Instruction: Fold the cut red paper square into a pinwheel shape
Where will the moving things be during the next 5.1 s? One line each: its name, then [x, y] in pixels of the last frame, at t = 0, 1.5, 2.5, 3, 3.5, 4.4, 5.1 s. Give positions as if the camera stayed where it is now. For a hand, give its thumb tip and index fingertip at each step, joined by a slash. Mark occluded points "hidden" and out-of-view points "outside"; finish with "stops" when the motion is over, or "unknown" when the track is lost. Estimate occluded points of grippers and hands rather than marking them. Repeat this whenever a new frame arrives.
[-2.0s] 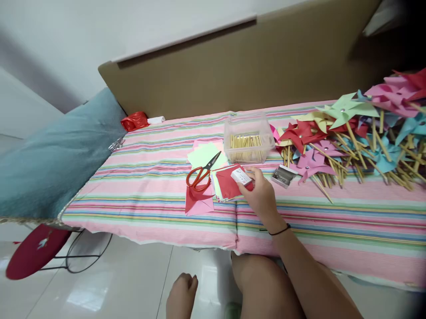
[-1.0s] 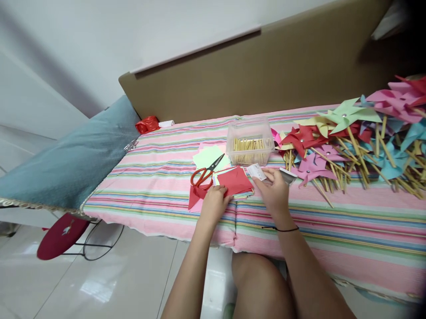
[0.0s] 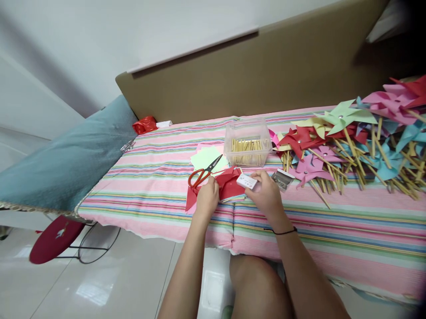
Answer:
cut red paper square: [226, 183] outside hidden hidden hidden outside outside
small white box: [247, 182] [236, 198] stops
left hand: [215, 181]/[219, 185] outside unknown
right hand: [249, 188]/[251, 178] outside unknown

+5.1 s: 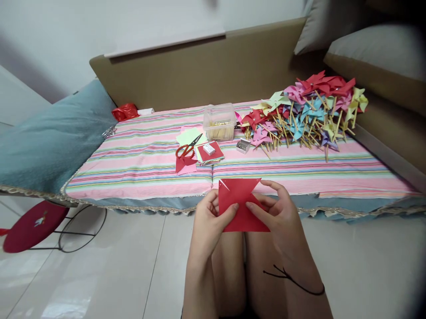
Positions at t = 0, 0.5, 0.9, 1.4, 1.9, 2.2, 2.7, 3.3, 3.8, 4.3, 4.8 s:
left hand: [241, 204]/[234, 197] [239, 201]/[229, 195] [213, 188]/[221, 185] [241, 203]/[227, 190] [236, 201]/[237, 200] [237, 202]/[221, 188] [241, 203]/[219, 185] stops

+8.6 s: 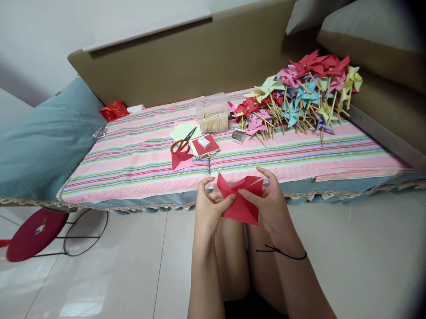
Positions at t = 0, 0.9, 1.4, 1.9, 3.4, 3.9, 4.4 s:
left hand: [238, 193]/[216, 181] [229, 189]/[206, 181] [230, 189]/[207, 181] [236, 192]/[212, 181] [237, 193]/[213, 179] [234, 193]/[210, 183] [234, 195]/[211, 184]
right hand: [241, 188]/[257, 169] [250, 184]/[252, 180] [241, 190]/[240, 192] [240, 193]/[253, 176] unknown

